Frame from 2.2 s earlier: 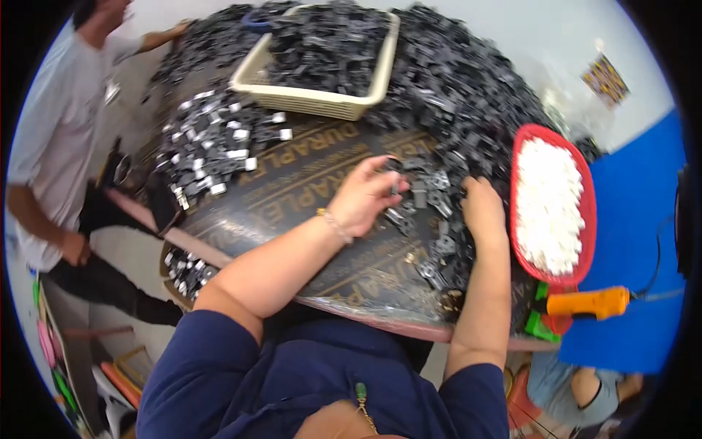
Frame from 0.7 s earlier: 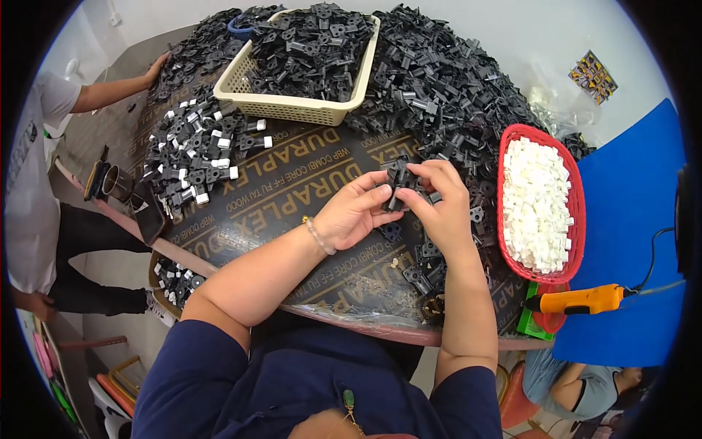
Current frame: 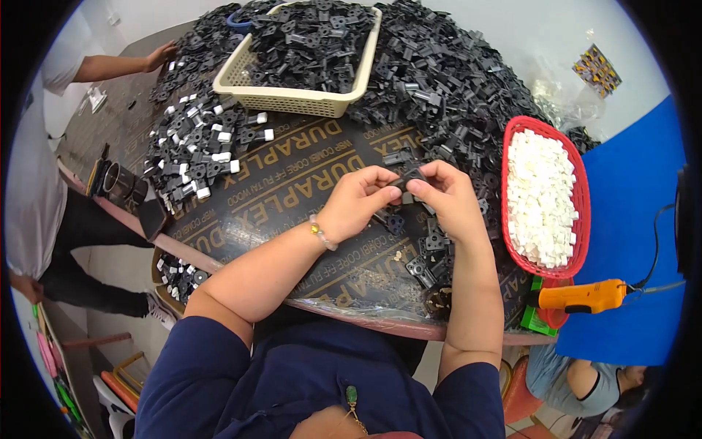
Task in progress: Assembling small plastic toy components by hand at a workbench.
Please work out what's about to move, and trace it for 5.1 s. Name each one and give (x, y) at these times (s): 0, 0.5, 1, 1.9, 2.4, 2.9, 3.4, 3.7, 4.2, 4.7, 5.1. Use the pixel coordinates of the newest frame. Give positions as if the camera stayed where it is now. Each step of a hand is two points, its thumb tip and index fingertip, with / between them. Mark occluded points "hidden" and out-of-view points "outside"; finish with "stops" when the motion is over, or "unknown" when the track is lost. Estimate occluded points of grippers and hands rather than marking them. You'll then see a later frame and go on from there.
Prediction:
black plastic housing half: (404, 181) (389, 174) (375, 168) (372, 162) (385, 172) (294, 158) hidden hidden hidden hidden hidden
black plastic housing half: (409, 178) (390, 173) (376, 167) (373, 161) (388, 171) (295, 156) hidden hidden hidden hidden hidden
small white plastic cap: hidden hidden (505, 169) (444, 182) (400, 191) (293, 185) hidden hidden hidden hidden hidden
black plastic housing half: hidden hidden hidden hidden hidden hidden hidden hidden (376, 166) (377, 162) (393, 179)
black plastic housing half: hidden hidden hidden hidden hidden hidden hidden hidden (416, 201) (421, 199) (401, 180)
left hand: (395, 192)/(399, 184) (382, 183)/(381, 175) (382, 179)/(378, 153) (383, 174)/(369, 144) (386, 184)/(389, 155) (351, 165)/(368, 151) (335, 147)/(348, 142) (355, 150)/(359, 142) (370, 164)/(376, 149) (370, 163)/(374, 149) (387, 181)/(395, 163)
right hand: (411, 184)/(412, 176) (526, 178)/(535, 179) (502, 172)/(505, 167) (395, 180)/(392, 171) (386, 194)/(395, 157) (276, 202)/(290, 140) (293, 134)/(303, 126) (412, 168)/(409, 148) (409, 207)/(412, 189) (421, 205)/(423, 184) (405, 188)/(410, 164)

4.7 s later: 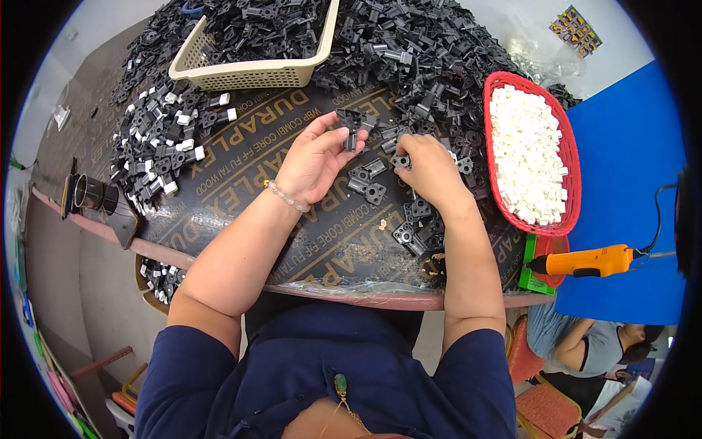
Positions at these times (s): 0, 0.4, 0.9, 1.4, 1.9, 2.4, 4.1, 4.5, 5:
black plastic housing half: (351, 127) (370, 144) (385, 144) (383, 152) (358, 139) (347, 127) (307, 137) hidden hidden
black plastic housing half: (401, 162) (378, 143) (389, 142) (385, 150) (358, 137) (347, 126) (309, 135) hidden hidden
small white plastic cap: hidden hidden hidden hidden hidden (387, 142) (306, 163) hidden hidden
left hand: (344, 129)/(346, 114) (364, 146)/(371, 126) (379, 164)/(387, 140) (371, 164)/(373, 154) (363, 152)/(369, 140) (357, 139)/(344, 113) (329, 123)/(349, 116) (320, 122)/(342, 120) (330, 123)/(329, 110)
right hand: (402, 169)/(403, 147) (384, 151)/(387, 126) (392, 145)/(395, 127) (407, 142)/(411, 132) (522, 147)/(529, 143) (384, 147)/(380, 136) (302, 176)/(300, 120) (149, 134)/(168, 39) (387, 79)/(389, 68)

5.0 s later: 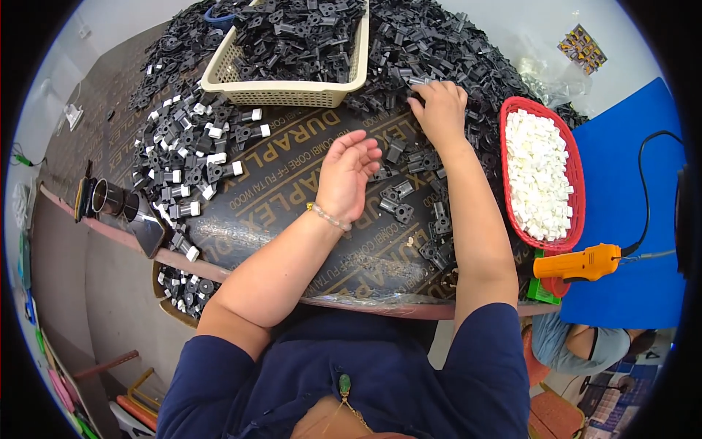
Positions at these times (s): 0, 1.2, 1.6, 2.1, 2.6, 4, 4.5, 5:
black plastic housing half: hidden (396, 163) (403, 163) (407, 178) (408, 167) (407, 169) (226, 144) hidden
black plastic housing half: hidden (409, 164) (408, 162) (411, 176) (410, 167) (410, 168) (227, 142) hidden
small white plastic cap: hidden hidden hidden hidden hidden (412, 195) (235, 171) hidden
left hand: (364, 145)/(362, 132) (396, 165)/(397, 149) (400, 171)/(404, 154) (401, 189)/(404, 179) (397, 179)/(397, 169) (406, 183)/(404, 148) (375, 146)/(390, 139) (382, 149)/(392, 143)
right hand: (413, 103)/(416, 93) (412, 188)/(422, 169) (411, 191)/(418, 160) (420, 177)/(420, 170) (524, 160)/(536, 156) (404, 203)/(411, 145) (236, 191)/(218, 109) (198, 249)/(195, 249)

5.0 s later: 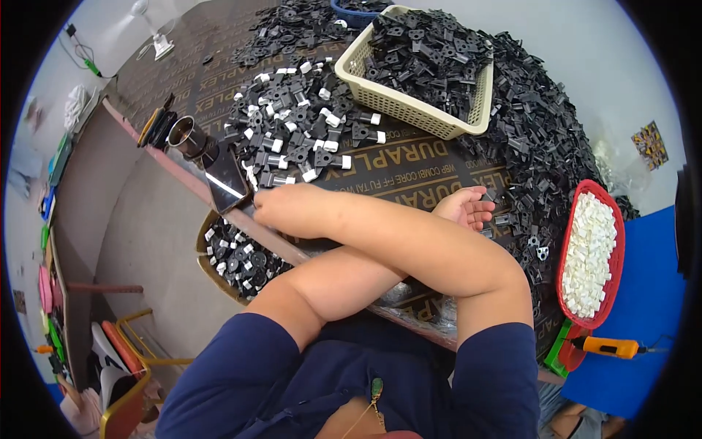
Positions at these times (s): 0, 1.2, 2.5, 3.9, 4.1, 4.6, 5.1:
black plastic housing half: hidden (471, 250) (465, 187) (489, 204) (496, 209) (493, 213) (481, 182)
black plastic housing half: hidden hidden hidden (500, 209) (500, 208) (497, 212) (482, 181)
small white plastic cap: hidden hidden hidden (520, 225) (519, 225) (525, 226) (496, 213)
left hand: (477, 192)/(483, 189) (466, 261)/(477, 245) (482, 219)/(475, 185) (486, 202)/(495, 194) (495, 208)/(504, 200) (484, 225)/(485, 216) (483, 200)/(485, 196)
right hand: (278, 223)/(273, 222) (584, 240)/(586, 238) (487, 237)/(495, 216) (491, 235)/(508, 193) (489, 234)/(506, 193) (505, 217)/(505, 211) (490, 216)/(496, 200)

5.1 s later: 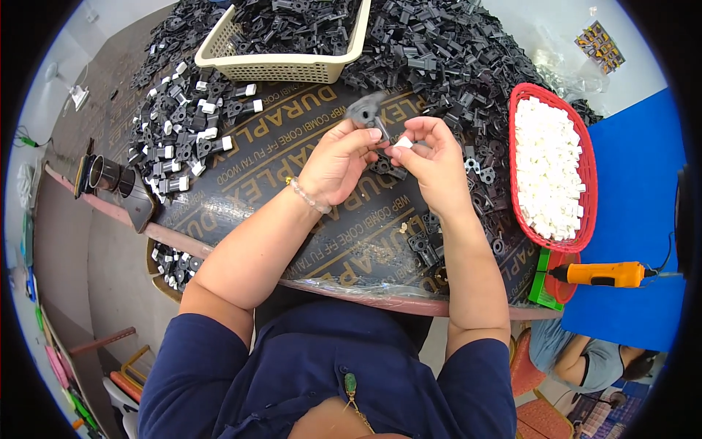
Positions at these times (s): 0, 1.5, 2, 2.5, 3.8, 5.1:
black plastic housing half: hidden hidden (388, 168) (392, 156) (392, 147) (411, 163)
left hand: (376, 131)/(380, 127) (354, 120)/(363, 118) (379, 133)/(382, 122) (386, 158)/(391, 132) (398, 162)/(390, 125) (402, 178)/(404, 168)
right hand: (396, 149)/(401, 128) (264, 84)/(278, 65) (455, 131)/(454, 124) (414, 162)/(412, 140) (411, 159)/(413, 139) (428, 154)/(436, 148)

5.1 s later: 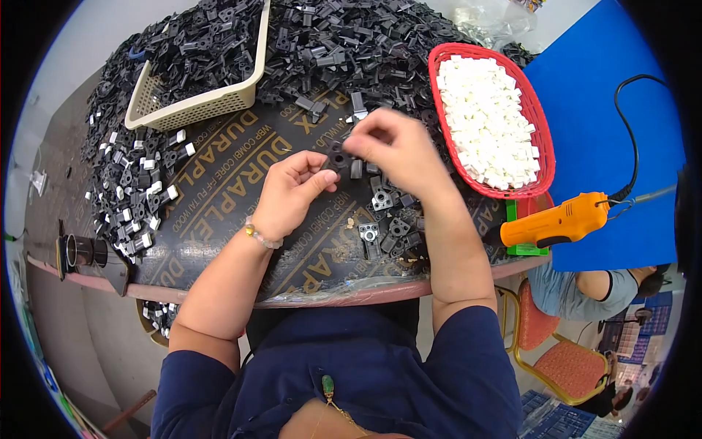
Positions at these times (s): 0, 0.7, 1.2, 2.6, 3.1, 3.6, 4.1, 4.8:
black plastic housing half: (338, 160) (297, 142) (300, 140) hidden hidden hidden hidden hidden
black plastic housing half: (341, 159) (298, 141) (301, 139) hidden hidden hidden hidden hidden
small white plastic cap: hidden (364, 135) (331, 145) hidden hidden hidden hidden hidden
black plastic housing half: hidden hidden hidden hidden hidden (309, 148) (322, 150) (335, 155)
black plastic housing half: hidden hidden hidden hidden hidden (403, 163) (328, 151) (340, 151)
left hand: (333, 177)/(334, 167) (309, 151)/(307, 138) (314, 149)/(295, 123) (268, 136)/(290, 133) (299, 150)/(302, 117) (303, 152)/(306, 128) (319, 154)/(325, 133) (335, 169)/(335, 148)
right hand: (350, 146)/(358, 138) (369, 135)/(365, 128) (330, 149)/(329, 136) (135, 181)/(119, 134) (327, 154)/(325, 138) (400, 183)/(402, 150) (343, 177)/(337, 131) (347, 155)/(349, 135)

